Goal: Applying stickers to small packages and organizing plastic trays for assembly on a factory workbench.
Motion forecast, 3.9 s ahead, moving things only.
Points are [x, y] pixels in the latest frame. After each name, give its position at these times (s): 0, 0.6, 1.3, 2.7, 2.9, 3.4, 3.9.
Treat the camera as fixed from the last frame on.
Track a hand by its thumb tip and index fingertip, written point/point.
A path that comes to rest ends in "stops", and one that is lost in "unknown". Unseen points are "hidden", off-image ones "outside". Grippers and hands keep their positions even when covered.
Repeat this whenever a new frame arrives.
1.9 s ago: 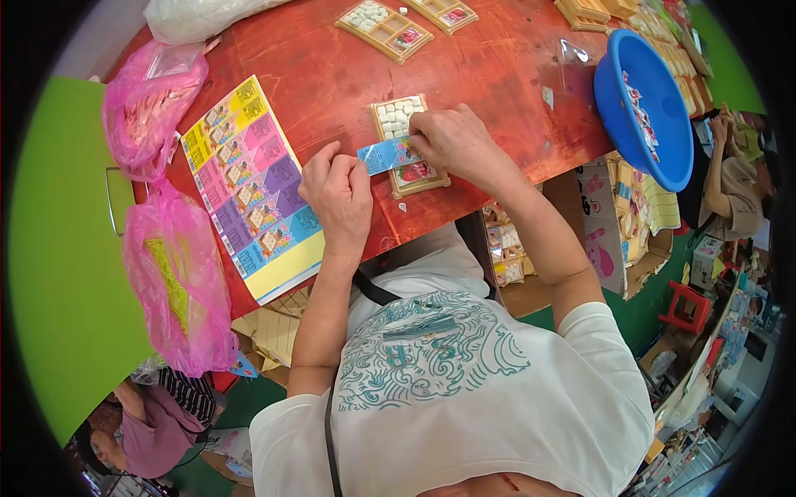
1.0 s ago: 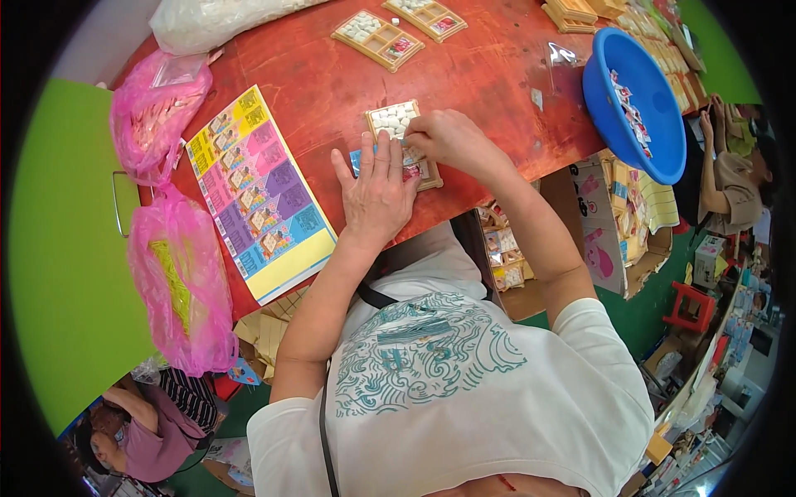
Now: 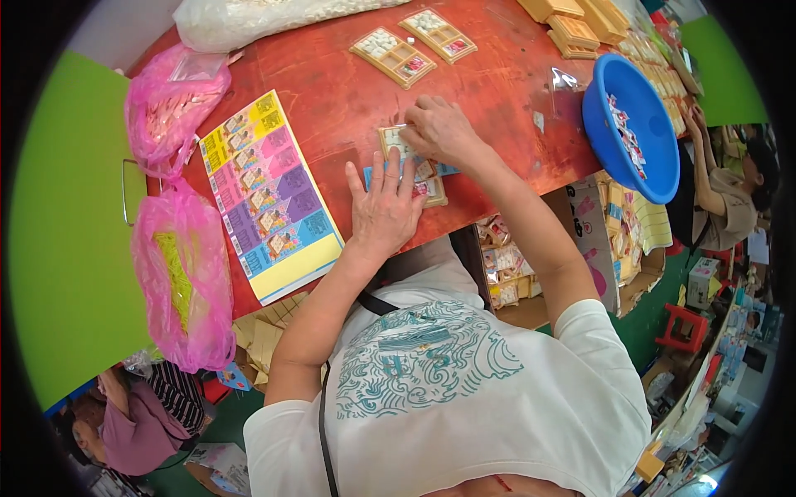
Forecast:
yellow candy tray: [412, 165] [421, 166] [420, 162] [403, 257] [401, 267] [385, 257] [383, 257]
blue label sticker: [414, 171] [427, 170] [430, 187] [434, 234] [434, 244] [422, 247] [422, 256]
left hand: [422, 197]/[408, 161] [425, 201]/[418, 163] [404, 189]/[382, 158] [409, 240]/[411, 234] [412, 247]/[411, 243] [423, 250]/[409, 219] [423, 257]/[404, 213]
right hand: [406, 130]/[414, 122] [421, 132]/[420, 132] [444, 142]/[438, 125] [463, 215]/[461, 209] [441, 233]/[442, 226] [427, 240]/[429, 231] [419, 244]/[421, 237]

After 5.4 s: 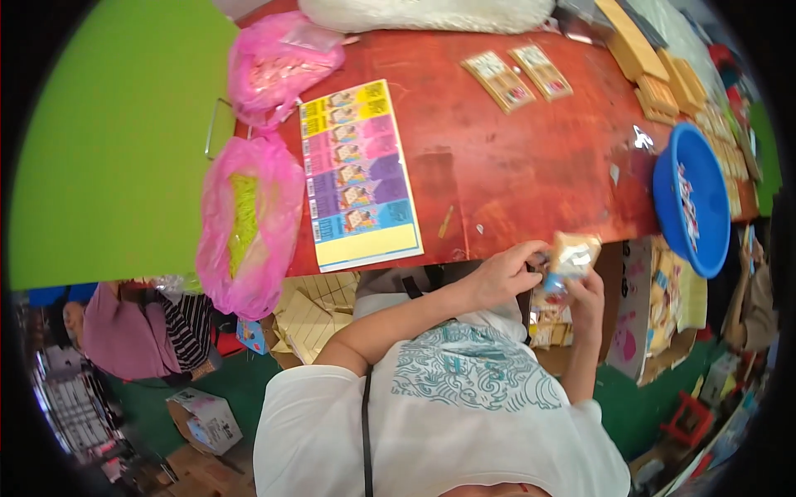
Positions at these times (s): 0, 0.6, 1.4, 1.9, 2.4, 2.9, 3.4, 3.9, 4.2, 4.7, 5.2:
yellow candy tray: [499, 81] [499, 81] [495, 95] [496, 167] [497, 172] [491, 169] stops
yellow candy tray: [541, 72] [541, 72] [540, 82] [554, 156] [557, 164] stops
colorful sticker sheet: [357, 174] [357, 174] [357, 174] [357, 174] [363, 169] [362, 176] [368, 194] [372, 198] [373, 198] [372, 196] [366, 187]
blue label sticker: [362, 220] [362, 220] [362, 220] [362, 220] [362, 220] [362, 220] [362, 220] [386, 247] [386, 246] [387, 244] [414, 163]
left hand: [536, 278]/[544, 255] [439, 132]/[434, 106] [512, 121]/[512, 90] [505, 204]/[515, 166] [353, 194]/[335, 170] [309, 238]/[307, 221] [356, 281]/[366, 272] [358, 275]/[370, 279] [360, 275]/[364, 283] [362, 270]/[369, 275] [339, 261]/[351, 255]
right hand: [568, 280]/[564, 260] [614, 290]/[625, 283] [523, 82]/[525, 59] [536, 162]/[546, 131] [485, 171]/[490, 139] [381, 207]/[377, 172] [391, 222]/[384, 188] [364, 267]/[359, 263] [365, 267]/[362, 264] [366, 260]/[364, 255] [439, 130]/[426, 128]

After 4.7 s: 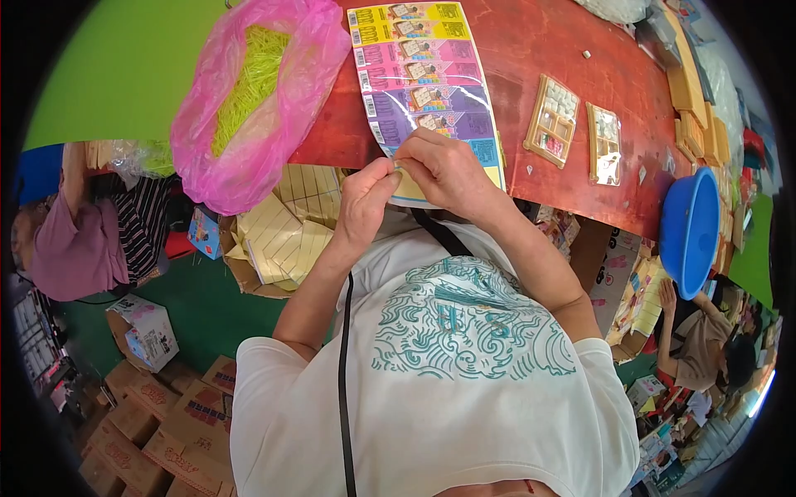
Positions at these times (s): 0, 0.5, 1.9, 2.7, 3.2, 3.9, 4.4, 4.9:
colorful sticker sheet: [425, 97] [414, 85] [402, 73] stops
blue label sticker: [445, 152] [488, 81] [555, 148] [549, 124] [549, 125] [555, 130] stops
left hand: [396, 175]/[399, 182] [364, 157]/[379, 155] [497, 118]/[508, 116] [506, 100]/[504, 107] [553, 163]/[559, 124] [540, 172]/[564, 132] [541, 173]/[568, 133] [543, 173]/[570, 135]
right hand: [406, 164]/[405, 157] [529, 63]/[514, 54] [583, 159]/[584, 160] [565, 126]/[569, 129] [563, 127]/[568, 131] [565, 98]/[568, 96] [556, 88]/[558, 90] [570, 96]/[575, 103]

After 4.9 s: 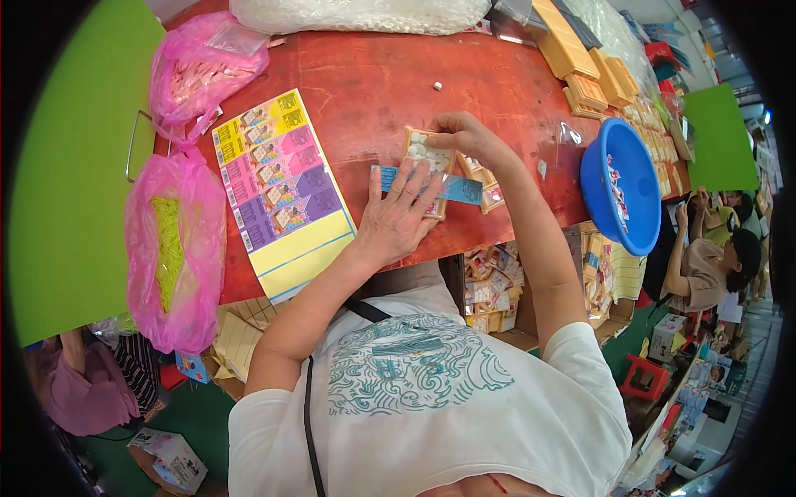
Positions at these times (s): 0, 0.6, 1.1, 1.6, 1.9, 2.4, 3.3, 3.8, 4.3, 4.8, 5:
yellow candy tray: [425, 173] [412, 166] [398, 176] [360, 180] [349, 185] [347, 286] [346, 299] [350, 300] [346, 286] [382, 271] [468, 265]
blue label sticker: [429, 185] [420, 184] [407, 194] [379, 202] [375, 204] [386, 261] [382, 282] [389, 289] [380, 267] [441, 276] [461, 278]
clear plastic lid: [483, 180] [483, 180] [467, 190] [438, 186] [449, 192] stops
left hand: [432, 225]/[440, 181] [400, 182]/[387, 158] [386, 184]/[388, 178] [353, 203]/[356, 193] [339, 207]/[336, 181] [370, 272]/[368, 261] [388, 277]/[372, 275] [386, 281]/[374, 279] [383, 280]/[374, 264] [410, 278]/[402, 262] [435, 282]/[447, 241]
right hand: [427, 142]/[437, 146] [424, 135]/[425, 139] [444, 149]/[432, 134] [428, 174]/[421, 157] [426, 202]/[423, 186] [409, 256]/[409, 246] [393, 282]/[395, 267] [391, 272]/[396, 261] [399, 295]/[391, 269] [415, 288]/[415, 272] [467, 294]/[469, 275]

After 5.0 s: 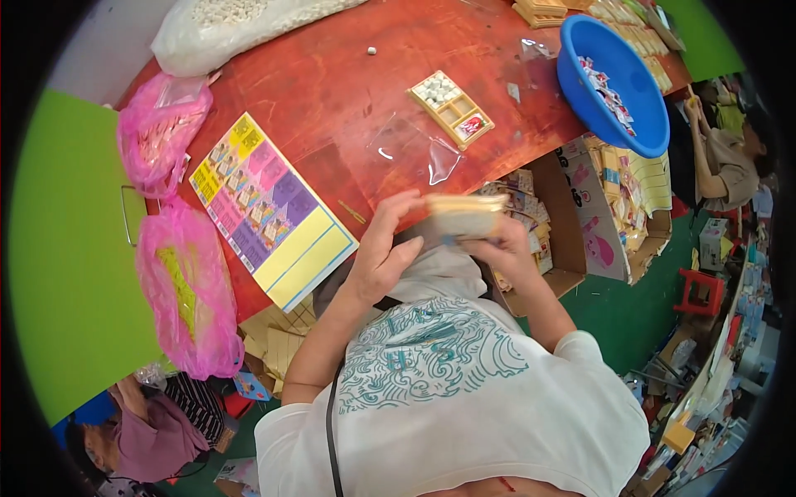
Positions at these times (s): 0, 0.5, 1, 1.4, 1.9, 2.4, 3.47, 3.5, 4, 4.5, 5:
yellow candy tray: [460, 216] [532, 221] hidden hidden hidden hidden hidden hidden hidden hidden hidden
colorful sticker sheet: [269, 211] [269, 211] [269, 211] [269, 211] [269, 211] [269, 211] [269, 211] [269, 211] [269, 211] [273, 212] [282, 222]
blue label sticker: [458, 232] [527, 227] hidden hidden hidden hidden hidden hidden hidden hidden hidden
clear plastic lid: [417, 149] [408, 152] [399, 165] [400, 125] [449, 104] [448, 102] [439, 109] [438, 110] [454, 110] [449, 105] [449, 105]
left hand: [419, 245]/[420, 199] [435, 201]/[437, 165] [422, 221]/[425, 195] [420, 188]/[426, 162] [465, 143]/[460, 108] [456, 126]/[453, 101] [431, 133]/[436, 118] [428, 136]/[433, 122] [268, 261]/[248, 244] [264, 291]/[254, 291] [287, 309]/[295, 300]
right hand: [464, 247]/[459, 227] [557, 213]/[574, 200] [434, 194]/[435, 167] [437, 143]/[430, 123] [473, 110]/[469, 96] [463, 113]/[461, 95] [434, 93]/[434, 76] [429, 94]/[431, 77] [428, 95]/[431, 71] [350, 142]/[333, 110] [360, 289]/[322, 263]

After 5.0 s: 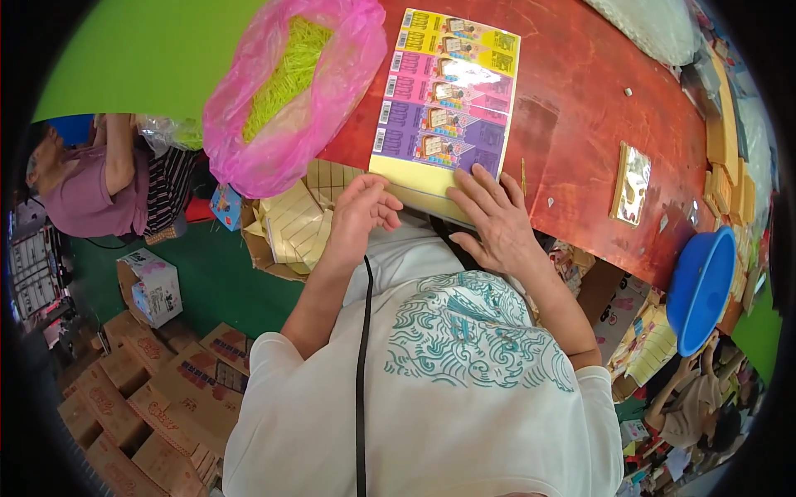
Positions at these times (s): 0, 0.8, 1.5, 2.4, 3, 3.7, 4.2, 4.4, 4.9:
colorful sticker sheet: [445, 117] [454, 140] [474, 148] [482, 154] [480, 154] [472, 105] [466, 81] stops
purple label sticker: [437, 149] [437, 149] [481, 178] [486, 187] [488, 184] [566, 116] [615, 225] [572, 202] [582, 203]
left hand: [378, 189]/[388, 187] [397, 196]/[406, 185] [428, 199]/[430, 205] [436, 196]/[440, 204] [441, 198]/[445, 204] [398, 126]/[407, 129] [550, 226]/[580, 162] [579, 207]/[593, 174] [600, 187]/[614, 161]
right hand: [459, 236]/[456, 187] [473, 211]/[471, 198] [440, 194]/[438, 185] [448, 188]/[447, 185] [451, 183]/[450, 183] [616, 139]/[608, 131] [628, 236]/[628, 230] [587, 224]/[592, 212] [601, 227]/[596, 226]

